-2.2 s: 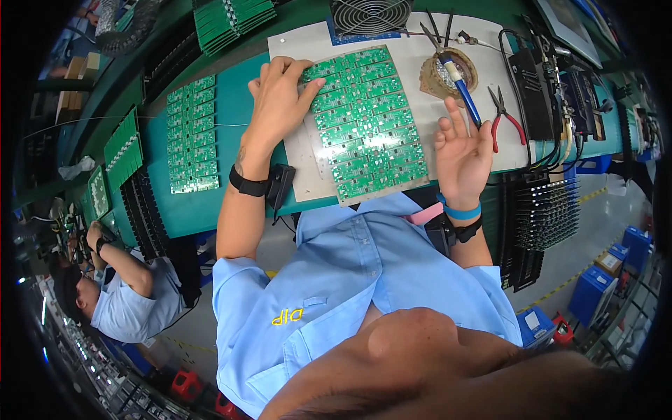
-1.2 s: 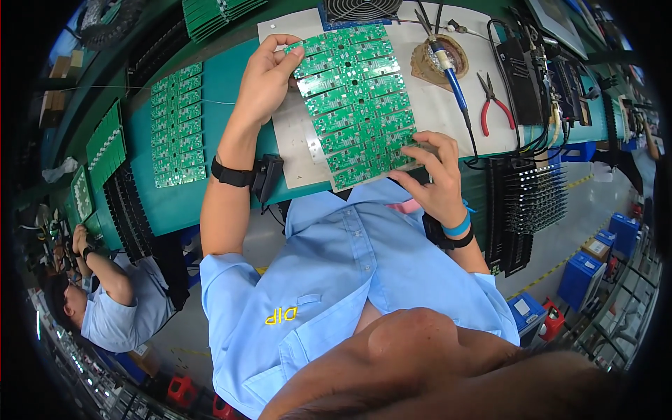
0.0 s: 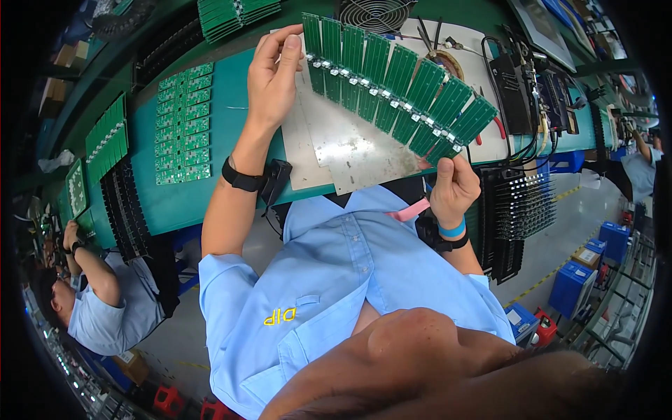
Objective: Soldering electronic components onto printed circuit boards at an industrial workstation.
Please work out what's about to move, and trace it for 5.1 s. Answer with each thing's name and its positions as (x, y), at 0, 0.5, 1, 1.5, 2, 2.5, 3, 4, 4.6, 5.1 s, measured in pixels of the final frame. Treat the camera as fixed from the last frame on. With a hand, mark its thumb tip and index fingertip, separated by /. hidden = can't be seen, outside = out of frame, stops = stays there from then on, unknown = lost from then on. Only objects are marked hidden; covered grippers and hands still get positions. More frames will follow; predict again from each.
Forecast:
green circuit board panel: (391, 94) (353, 109) (349, 99) (349, 98) (383, 99) (388, 97) (395, 119) (450, 196) (478, 239) (529, 273)
left hand: (287, 39)/(298, 27) (247, 42)/(288, 23) (245, 44)/(281, 25) (250, 44)/(280, 25) (290, 47)/(288, 25) (307, 51)/(299, 26) (323, 61)/(327, 47) (419, 117)/(423, 102) (485, 173)/(485, 167) (464, 232)/(463, 234)
right hand: (440, 159)/(435, 150) (405, 184)/(413, 161) (402, 181)/(408, 161) (402, 180)/(407, 160) (426, 163)/(425, 151) (447, 159)/(433, 149) (464, 175)/(450, 163) (459, 226)/(457, 218) (462, 256)/(479, 255) (508, 271)/(507, 268)

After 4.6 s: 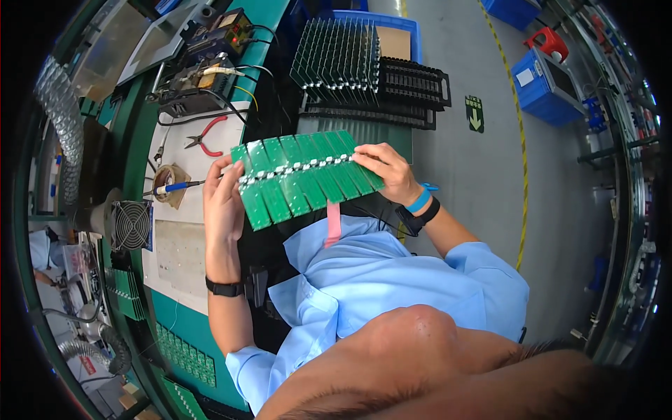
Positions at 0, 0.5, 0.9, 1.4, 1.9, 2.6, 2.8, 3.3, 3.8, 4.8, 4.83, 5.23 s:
green circuit board panel: (304, 175) (427, 66) (400, 65) (392, 65) (383, 63) (346, 69) (346, 69) (346, 69) hidden hidden hidden hidden
green circuit board panel: (186, 355) (186, 355) (186, 355) (186, 355) (186, 355) (186, 355) (186, 355) (186, 355) (186, 355) (187, 350) (187, 349) (207, 368)
left hand: (234, 163)/(236, 155) (309, 180)/(322, 176) (285, 217)/(294, 211) (281, 219)/(291, 213) (278, 219)/(286, 212) (259, 288)/(240, 269) (253, 285)/(244, 274) (276, 286)/(259, 278) (253, 317)/(230, 305) (204, 341)/(182, 356) (204, 342)/(182, 357) (223, 363)/(194, 377)
right hand: (362, 172)/(356, 156) (419, 98)/(420, 97) (400, 80)/(403, 82) (394, 82)/(398, 76) (388, 93)/(396, 73) (237, 241)/(222, 236) (244, 205)/(232, 198) (326, 96)/(321, 84) (230, 267)/(222, 268) (158, 276)/(158, 272) stops

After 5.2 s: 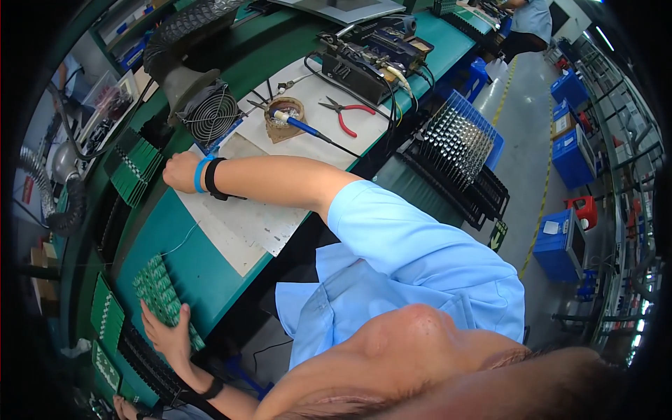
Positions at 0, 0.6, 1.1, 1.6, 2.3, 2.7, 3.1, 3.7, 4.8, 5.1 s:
green circuit board panel: (165, 301) (189, 298) (204, 247) (222, 237) (229, 242) (230, 241) (230, 240) (226, 178) (239, 203) (248, 195)
left hand: (185, 308)/(139, 300) (166, 357)/(177, 275) (164, 287)/(198, 217) (175, 279)/(219, 213) (187, 288)/(233, 220) unknown
right hand: (178, 181)/(180, 176) (191, 166)/(193, 155) (268, 164)/(263, 157) (244, 196)/(237, 191) (234, 209)/(223, 206) (234, 209)/(224, 205) (238, 210)/(226, 206) (240, 197)/(213, 174) (238, 168)/(227, 139) (229, 164)/(211, 108)

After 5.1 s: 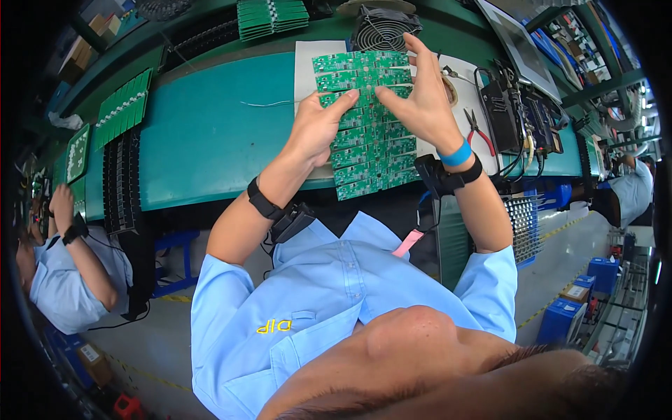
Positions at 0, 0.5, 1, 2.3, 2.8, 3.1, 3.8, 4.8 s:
green circuit board panel: (370, 124) (386, 107) (373, 120) (249, 147) (256, 159) (274, 155) (290, 161) (300, 172)
small white connector: hidden hidden hidden (357, 94) (355, 84) (329, 118) (305, 123) (308, 128)
left hand: (356, 92)/(361, 89) (380, 74)/(384, 75) (353, 84)/(364, 81) (233, 100)/(257, 95) (273, 108)/(314, 107) (289, 117)/(329, 118) (293, 131)/(331, 128) (307, 140)/(323, 133)
right hand: (380, 87)/(409, 35) (397, 72)/(413, 19) (375, 82)/(383, 43) (366, 98)/(361, 86) (353, 91)/(356, 86) (330, 121)/(330, 112) (312, 126)/(310, 119) (310, 129)/(314, 136)

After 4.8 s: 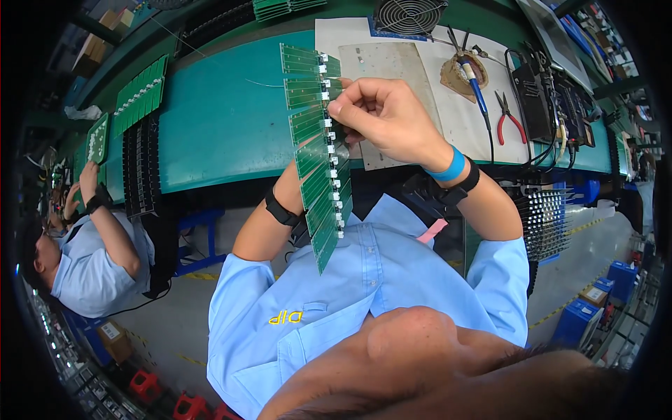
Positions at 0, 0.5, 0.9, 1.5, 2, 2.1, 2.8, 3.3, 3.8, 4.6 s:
green circuit board panel: (320, 152) (327, 155) (355, 139) (311, 133) (258, 176) (264, 176) (270, 172) (311, 144) (297, 129) (280, 142)
left hand: (327, 119)/(345, 112) (314, 100)/(339, 97) (301, 83)/(337, 86) (257, 96)/(289, 84) (244, 112)/(258, 112) (247, 112)/(261, 112) (264, 96)/(281, 92) (270, 84)/(289, 74) (283, 89)/(311, 62) (225, 134)/(285, 70)
right hand: (330, 108)/(335, 115) (333, 121)/(341, 94) (346, 119)/(352, 74) (381, 149)/(391, 101) (378, 174)/(383, 125) (361, 187)/(362, 138) (273, 188)/(256, 138) (302, 134)/(291, 106) (303, 109)/(292, 90) (280, 128)/(270, 107)

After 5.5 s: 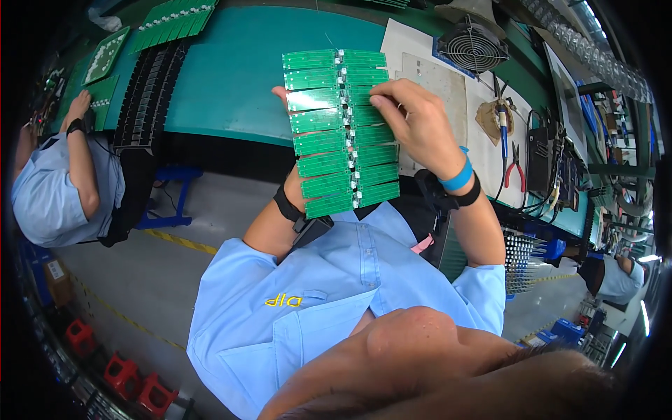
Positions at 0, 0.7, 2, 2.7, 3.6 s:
green circuit board panel: (344, 131) (361, 145) (362, 145) (348, 146) (351, 136)
left hand: (335, 154)/(351, 141) (291, 90)/(363, 88) (346, 156)/(375, 144) (305, 98)/(382, 104) (282, 86)/(377, 78)
right hand: (376, 104)/(375, 92) (379, 113)/(375, 103) (379, 117)/(374, 105) (413, 128)/(416, 107) (444, 175)/(443, 145)

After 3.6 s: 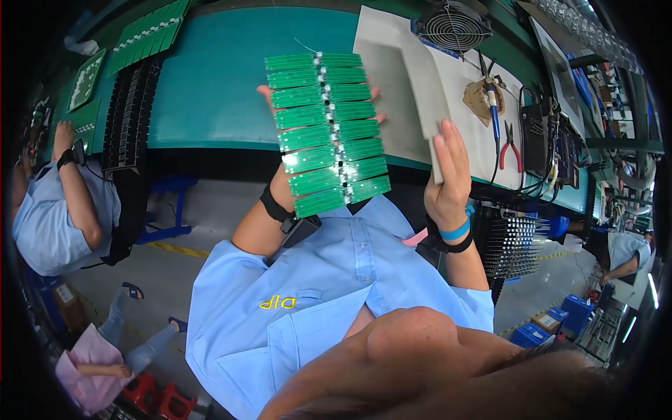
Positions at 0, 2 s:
green circuit board panel: (331, 131) (432, 112)
thin gray backing plate: (424, 94) (432, 127)
left hand: (255, 89)/(353, 68) (428, 70)/(390, 41)
right hand: (435, 163)/(430, 132) (428, 154)/(449, 135)

